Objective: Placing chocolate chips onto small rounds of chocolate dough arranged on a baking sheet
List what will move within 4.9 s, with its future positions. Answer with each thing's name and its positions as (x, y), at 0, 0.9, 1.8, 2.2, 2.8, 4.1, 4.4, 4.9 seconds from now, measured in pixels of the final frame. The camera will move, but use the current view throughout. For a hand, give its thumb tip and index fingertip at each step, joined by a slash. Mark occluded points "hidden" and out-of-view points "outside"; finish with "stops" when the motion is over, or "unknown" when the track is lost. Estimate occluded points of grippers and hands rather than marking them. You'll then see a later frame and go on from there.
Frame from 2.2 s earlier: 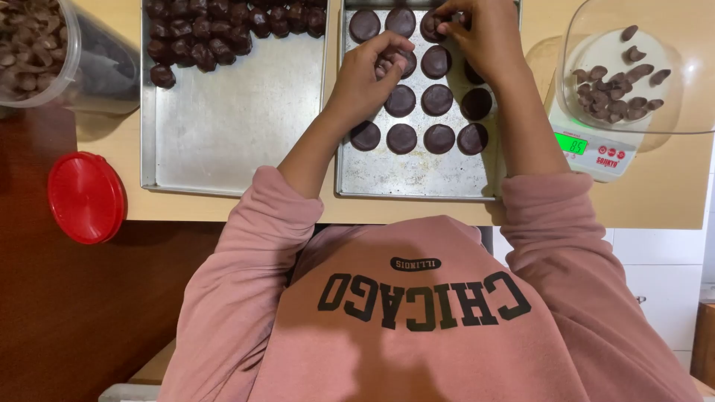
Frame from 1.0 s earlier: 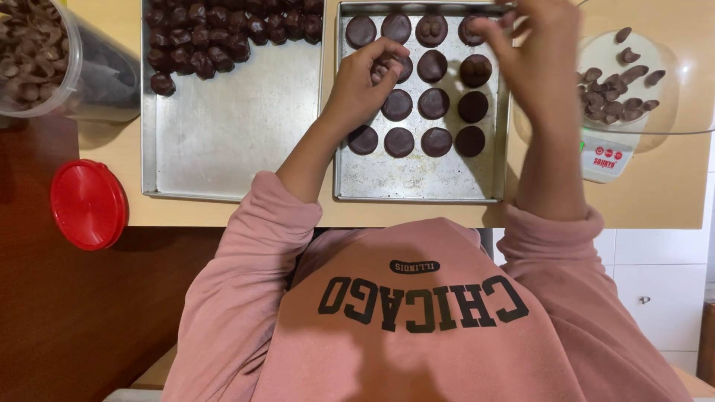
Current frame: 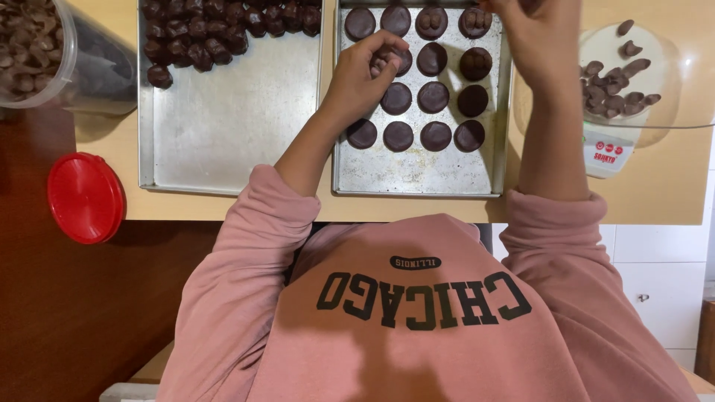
brown chocolate chip: (587, 54) (441, 19) stops
brown chocolate chip: (578, 70) (578, 70) (578, 70) (578, 70) (577, 72) (425, 59) stops
right hand: outside (453, 21)/(439, 10) (449, 23)/(440, 12) (442, 23)/(438, 19) (578, 77)/(582, 56) (433, 68)/(426, 55) (436, 62)/(430, 56) (431, 62)/(423, 59)

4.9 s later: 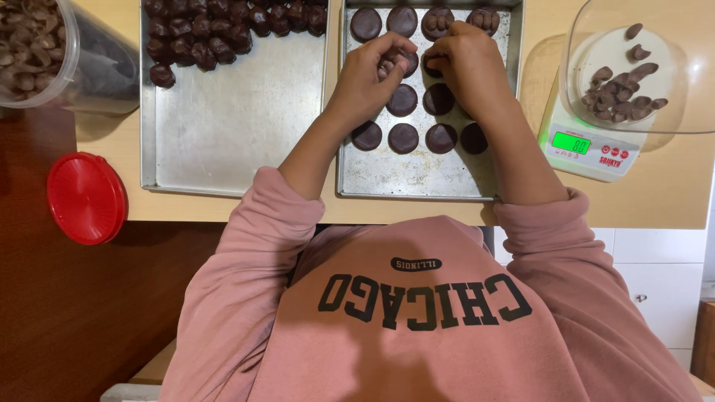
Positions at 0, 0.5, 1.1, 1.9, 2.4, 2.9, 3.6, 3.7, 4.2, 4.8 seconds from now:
small handful of chocolate chips: hidden hidden (615, 96) (437, 62) (414, 55) (413, 55) (411, 54) (409, 53) (401, 56) hidden
brown chocolate chip: hidden hidden hidden hidden hidden hidden hidden (417, 49) (432, 29) (441, 58)
left hand: (402, 63)/(415, 54) (400, 66)/(412, 58) (404, 70)/(416, 64) (426, 65)/(436, 45) (414, 54)/(418, 39) (417, 58)/(418, 41) (414, 51)/(415, 41) (413, 49)/(413, 40) (408, 43)/(410, 39) (402, 37)/(403, 32)
right hand: (435, 63)/(428, 59) (545, 29)/(553, 15) (582, 119)/(607, 95) (446, 68)/(443, 54) (420, 65)/(415, 21) (424, 58)/(409, 33) (422, 55)/(411, 35) (415, 60)/(412, 33) (433, 37)/(435, 19) (445, 68)/(436, 52)

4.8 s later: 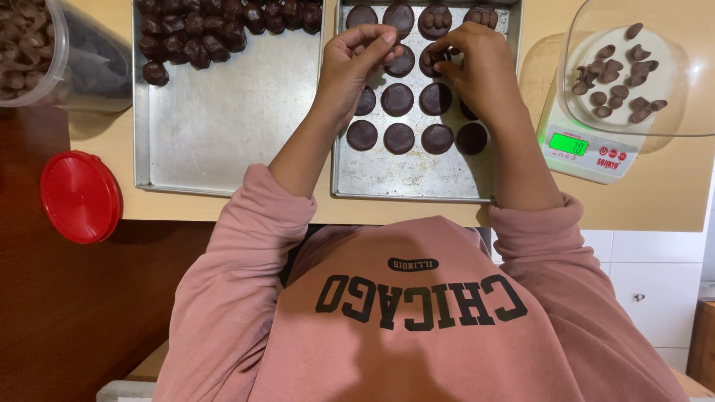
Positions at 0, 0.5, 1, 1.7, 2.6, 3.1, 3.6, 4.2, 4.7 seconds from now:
small handful of chocolate chips: hidden hidden hidden (402, 59) (402, 53) (400, 47) (391, 44) (392, 46) (398, 49)
left hand: (394, 37)/(395, 32) (395, 38)/(396, 33) (396, 39)/(398, 33) (407, 51)/(411, 46) (401, 47)/(402, 49) (397, 43)/(394, 48) (390, 38)/(387, 43) (391, 42)/(389, 38) (397, 44)/(405, 29)
right hand: (439, 67)/(430, 52) (439, 63)/(431, 51) (438, 63)/(434, 52) (415, 54)/(411, 46) (412, 45)/(417, 37) (447, 25)/(454, 27) (453, 48)/(445, 37) (551, 27)/(552, 11) (593, 109)/(604, 97)

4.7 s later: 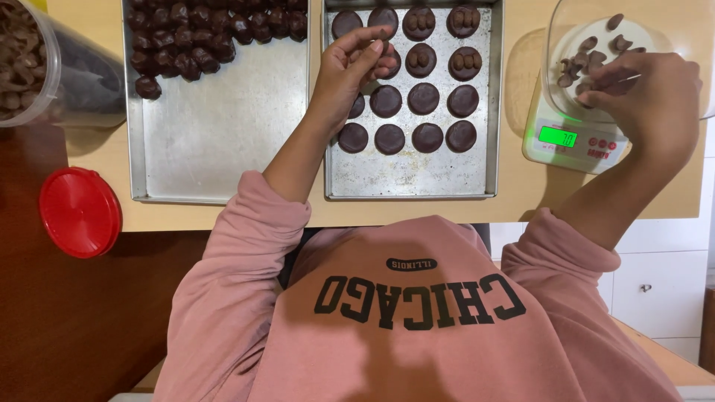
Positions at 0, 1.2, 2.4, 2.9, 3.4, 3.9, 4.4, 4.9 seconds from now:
brown chocolate chip: (585, 94) (435, 53) (434, 55) stops
left hand: (383, 44)/(390, 29) (382, 39)/(389, 24) (384, 40)/(391, 25) (384, 42)/(392, 27) (385, 41)/(393, 27) (388, 43)/(397, 29) (410, 73)/(413, 68) (401, 69)/(404, 69)
right hand: (583, 99)/(593, 87) (435, 63)/(431, 49) (437, 60)/(429, 50) (437, 60)/(428, 51) (429, 60)/(419, 52) (424, 60)/(416, 52) (524, 31)/(536, 17) (583, 107)/(629, 73)

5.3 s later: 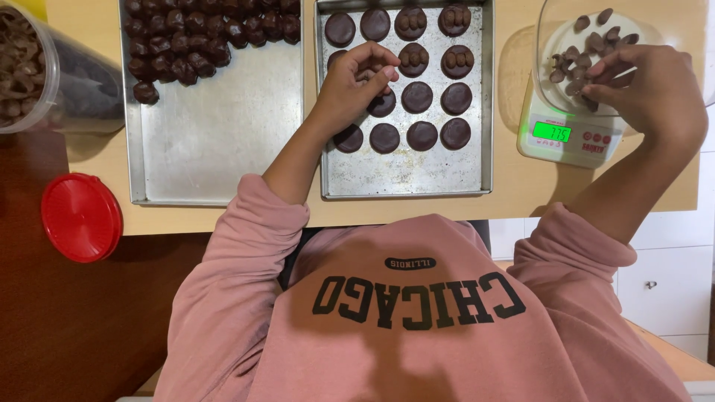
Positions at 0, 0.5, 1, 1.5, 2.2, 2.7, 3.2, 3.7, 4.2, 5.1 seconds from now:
brown chocolate chip: (587, 82) (487, 53) (382, 45) (386, 36) (369, 16) stops
brown chocolate chip: hidden hidden hidden hidden hidden hidden hidden hidden (355, 24) (379, 17)
left hand: (394, 69)/(397, 67) (402, 70)/(416, 59) (384, 51)/(393, 37) (380, 47)/(386, 34) (360, 31)/(364, 24) (341, 20)/(344, 14) (342, 19)/(343, 12) (333, 19)/(347, 21) (346, 22)/(365, 18) (339, 19)/(344, 18)
right hand: (587, 95)/(595, 83) (478, 57)/(495, 35) (380, 48)/(382, 46) (384, 31)/(391, 35) (376, 23)/(371, 4) (377, 26)/(370, 19) (378, 19)/(371, 22) outside/(386, 0) (362, 16)/(359, 14) (387, 19)/(381, 3)

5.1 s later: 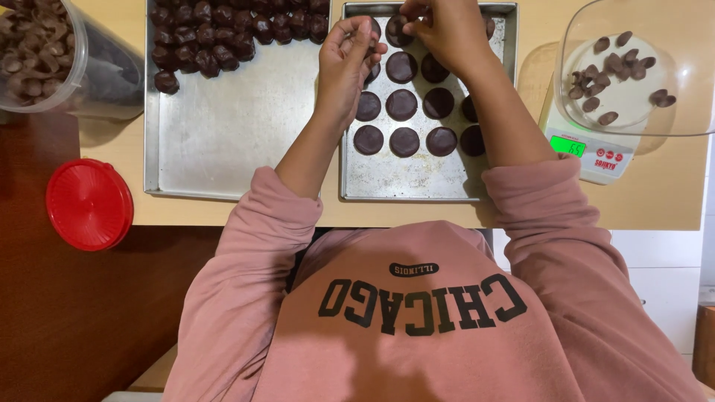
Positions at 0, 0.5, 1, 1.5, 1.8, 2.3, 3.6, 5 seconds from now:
brown chocolate chip: hidden hidden hidden hidden (382, 34) (391, 28) (408, 26) (417, 27)
left hand: (368, 25)/(371, 25) (367, 24)/(371, 26) (370, 25)/(372, 28) (371, 25)/(382, 32) (379, 39)/(379, 21) (378, 35)/(378, 24) (369, 37)/(371, 28) (381, 45)/(386, 40)
right hand: (410, 29)/(405, 13) (406, 35)/(401, 23) (405, 31)/(402, 24) (400, 10)/(406, 13) (377, 43)/(374, 28) (392, 35)/(387, 19) (411, 32)/(409, 23) (628, 109)/(625, 98)

